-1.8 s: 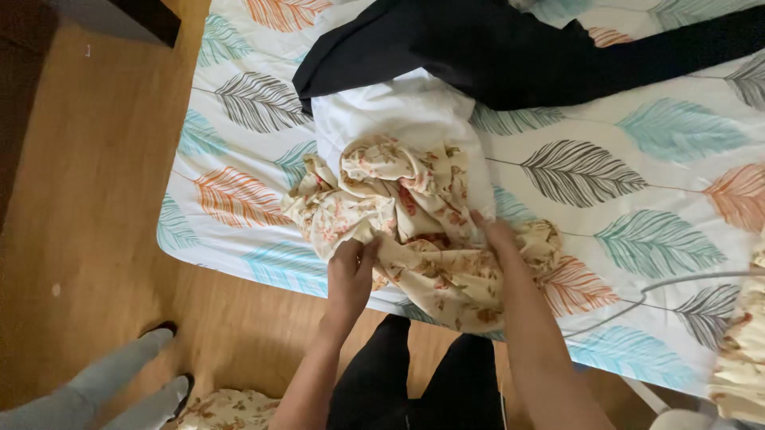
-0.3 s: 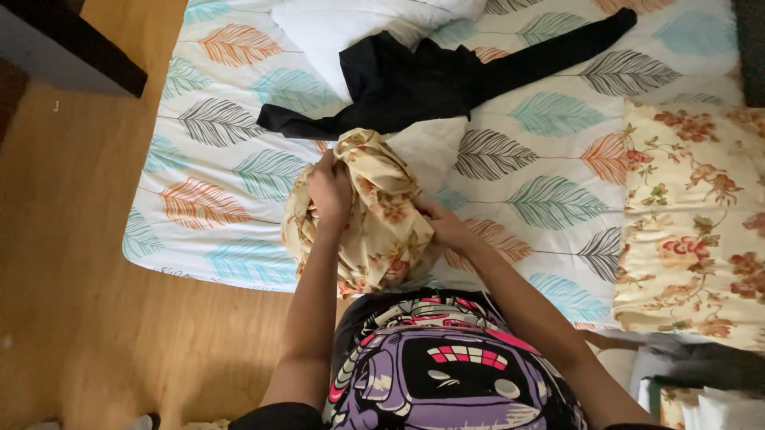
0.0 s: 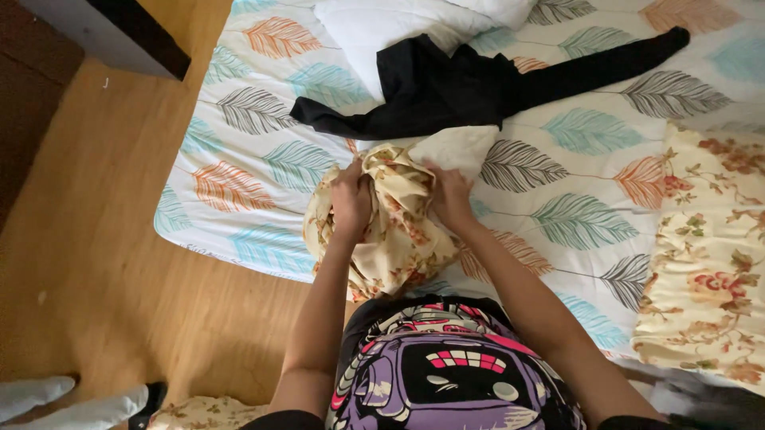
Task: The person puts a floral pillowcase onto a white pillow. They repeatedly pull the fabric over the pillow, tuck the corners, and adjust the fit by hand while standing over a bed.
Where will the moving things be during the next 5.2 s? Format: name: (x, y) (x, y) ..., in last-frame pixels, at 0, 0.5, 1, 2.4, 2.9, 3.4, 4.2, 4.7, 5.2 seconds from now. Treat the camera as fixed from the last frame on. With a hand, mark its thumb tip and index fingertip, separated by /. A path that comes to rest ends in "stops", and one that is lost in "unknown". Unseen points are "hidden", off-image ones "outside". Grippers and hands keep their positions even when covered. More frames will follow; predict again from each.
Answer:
floral pillowcase: (382, 227) (420, 192) (309, 160) (408, 161) (408, 194) (393, 211) (388, 214) (376, 201) (380, 197)
white pillow: (448, 161) (491, 163) (569, 165) (683, 175) (617, 214) (588, 217) (563, 226) (517, 226) (532, 224)
left hand: (369, 175)/(370, 162) (336, 99)/(346, 74) (117, 106)/(103, 76) (378, 106)/(378, 94) (399, 140)/(399, 121) (384, 133)/(395, 114) (394, 141)/(389, 143) (318, 75)/(315, 67) (336, 101)/(324, 89)
right hand: (435, 184)/(431, 163) (532, 135)/(520, 143) (680, 117)/(663, 145) outside outside (731, 205)/(745, 178) (677, 192)/(680, 176) (604, 206)/(610, 195) (645, 222)/(645, 225)

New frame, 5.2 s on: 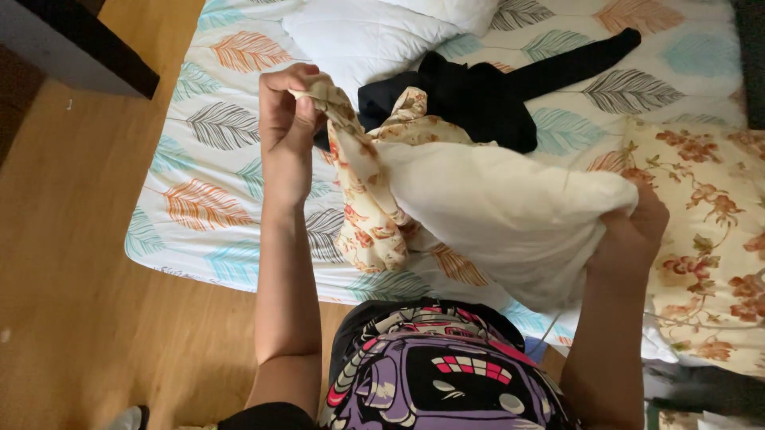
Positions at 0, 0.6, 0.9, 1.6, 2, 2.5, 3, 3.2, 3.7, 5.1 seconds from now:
floral pillowcase: (365, 191) (345, 220) (354, 187) (409, 194) (386, 179) (340, 182) (308, 161) (329, 163) (355, 210) (383, 150)
white pillow: (508, 215) (479, 235) (480, 243) (489, 253) (476, 254) (488, 258) (488, 198) (552, 179) (517, 187) (445, 239)
left hand: (318, 103)/(306, 93) (372, 133)/(369, 129) (455, 178)/(464, 179) (386, 166)/(381, 163) (312, 82)/(308, 63) (279, 104)/(268, 92) (215, 73)/(192, 33) (231, 70)/(229, 42) (369, 78)/(374, 79) (390, 131)/(395, 134)
right hand: (608, 202)/(607, 205) (544, 194)/(546, 188) (457, 187)/(465, 169) (505, 204)/(506, 189) (489, 236)/(473, 212) (430, 281)/(410, 230) (556, 203)/(563, 172) (651, 180)/(659, 151) (590, 164)/(589, 143) (411, 182)/(412, 154)

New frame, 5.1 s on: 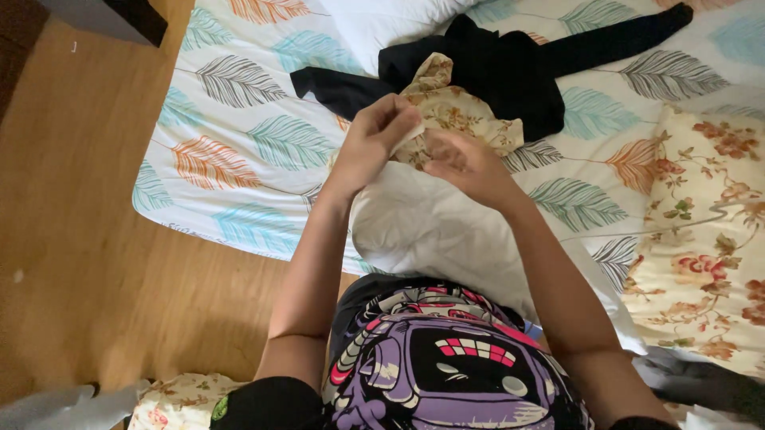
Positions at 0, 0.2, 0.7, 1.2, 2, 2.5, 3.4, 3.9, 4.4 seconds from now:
floral pillowcase: (404, 137) (401, 145) (407, 110) (392, 98) (275, 136) (290, 118) (359, 149) (326, 152) (260, 179)
white pillow: (460, 245) (460, 245) (460, 245) (460, 245) (460, 245) (460, 245) (460, 245) (460, 245) (463, 225)
left hand: (415, 117)/(419, 121) (424, 165)/(416, 128) (218, 182)/(232, 175) (376, 147)/(356, 103) (114, 121)/(100, 101) (102, 161)/(100, 145) (357, 175)/(316, 136) (292, 142)/(293, 123) (184, 145)/(175, 134)
right hand: (427, 172)/(431, 141) (407, 132)/(398, 117) (480, 58)/(480, 39) (436, 41)/(426, 27) (415, 147)/(403, 126) outside (391, 86)/(373, 68) (367, 91)/(359, 63) (389, 234)/(376, 215)

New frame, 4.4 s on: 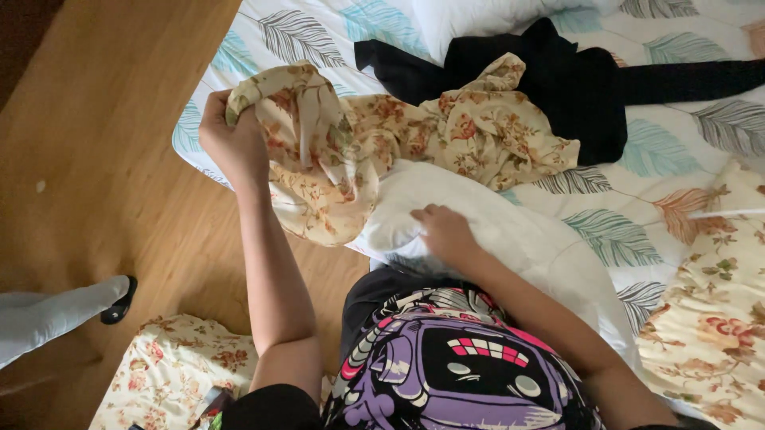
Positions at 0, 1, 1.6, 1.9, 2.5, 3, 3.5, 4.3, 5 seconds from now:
floral pillowcase: (317, 155) (404, 173) (425, 204) (414, 167) (443, 148) (447, 143) (471, 146) (374, 144) (397, 153)
white pillow: (502, 245) (616, 220) (605, 224) (601, 288) (563, 248) (577, 256) (579, 240) (588, 224) (606, 221)
left hand: (251, 105)/(247, 92) (418, 66)/(419, 62) (489, 86)/(498, 79) (556, 120)/(573, 112) (488, 192)/(489, 186) (510, 156)/(497, 126) (471, 127)/(470, 120) (260, 64)/(254, 48) (330, 108)/(343, 79)
right hand: (422, 235)/(413, 214) (744, 205)/(750, 190) (676, 188)/(693, 167) (569, 190)/(618, 133) (610, 172)/(611, 161) (625, 175)/(621, 169) (640, 178)/(628, 175) (637, 201)/(638, 187) (638, 206)/(651, 185)

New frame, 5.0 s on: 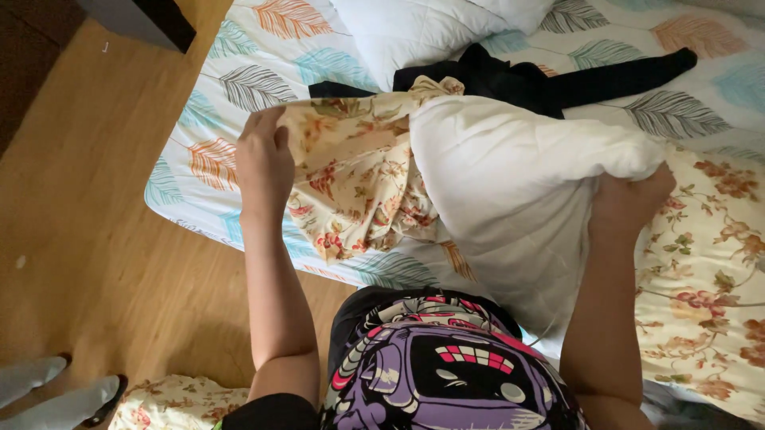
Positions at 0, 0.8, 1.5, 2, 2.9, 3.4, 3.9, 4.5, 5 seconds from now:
floral pillowcase: (347, 167) (349, 153) (378, 199) (364, 146) (380, 209) (367, 160) (424, 111) (446, 84) (377, 120)
white pillow: (520, 191) (561, 203) (518, 195) (557, 201) (493, 205) (461, 236) (471, 201) (482, 212) (432, 191)
left hand: (279, 135)/(287, 109) (279, 100)/(251, 74) (413, 113)/(421, 67) (325, 101)/(298, 55) (421, 126)/(456, 87) (441, 144)/(467, 129) (396, 144)/(392, 138) (517, 161)/(463, 103) (392, 168)/(383, 152)
right hand: (564, 182)/(568, 162) (653, 208)/(652, 184) (575, 174)/(581, 147) (640, 172)/(652, 144) (502, 158)/(511, 131) (436, 141)/(429, 134) (507, 116)/(521, 108) (512, 153)/(533, 108) (427, 148)/(417, 139)

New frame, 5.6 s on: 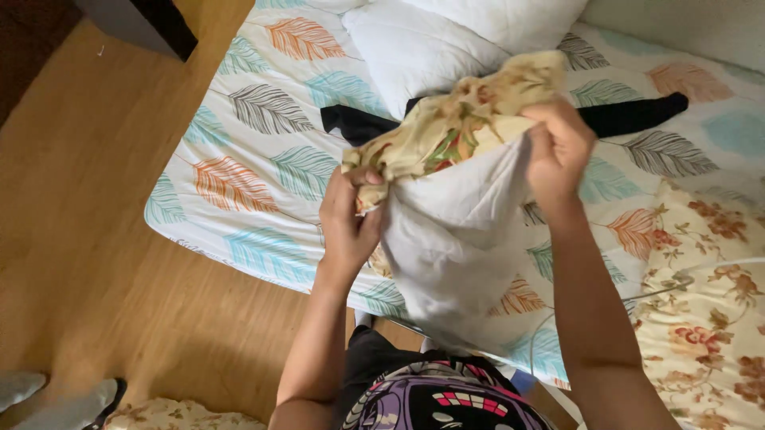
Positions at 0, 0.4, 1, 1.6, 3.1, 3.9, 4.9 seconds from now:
floral pillowcase: (454, 125) (525, 187) (530, 195) (510, 175) (570, 242) (550, 199) (573, 218)
white pillow: (454, 227) (479, 246) (477, 258) (475, 249) (529, 303) (500, 306) (486, 319)
left hand: (382, 186)/(380, 181) (403, 172)/(376, 144) (404, 183)/(401, 155) (358, 168)/(349, 146) (448, 229)/(467, 200) (385, 135)/(393, 150) (505, 246)/(449, 136)
right hand: (534, 116)/(516, 118) (580, 231)/(546, 220) (597, 228)/(593, 215) (653, 224)/(658, 223) (743, 262)/(752, 252) (735, 231)/(735, 204) (687, 231)/(720, 216)

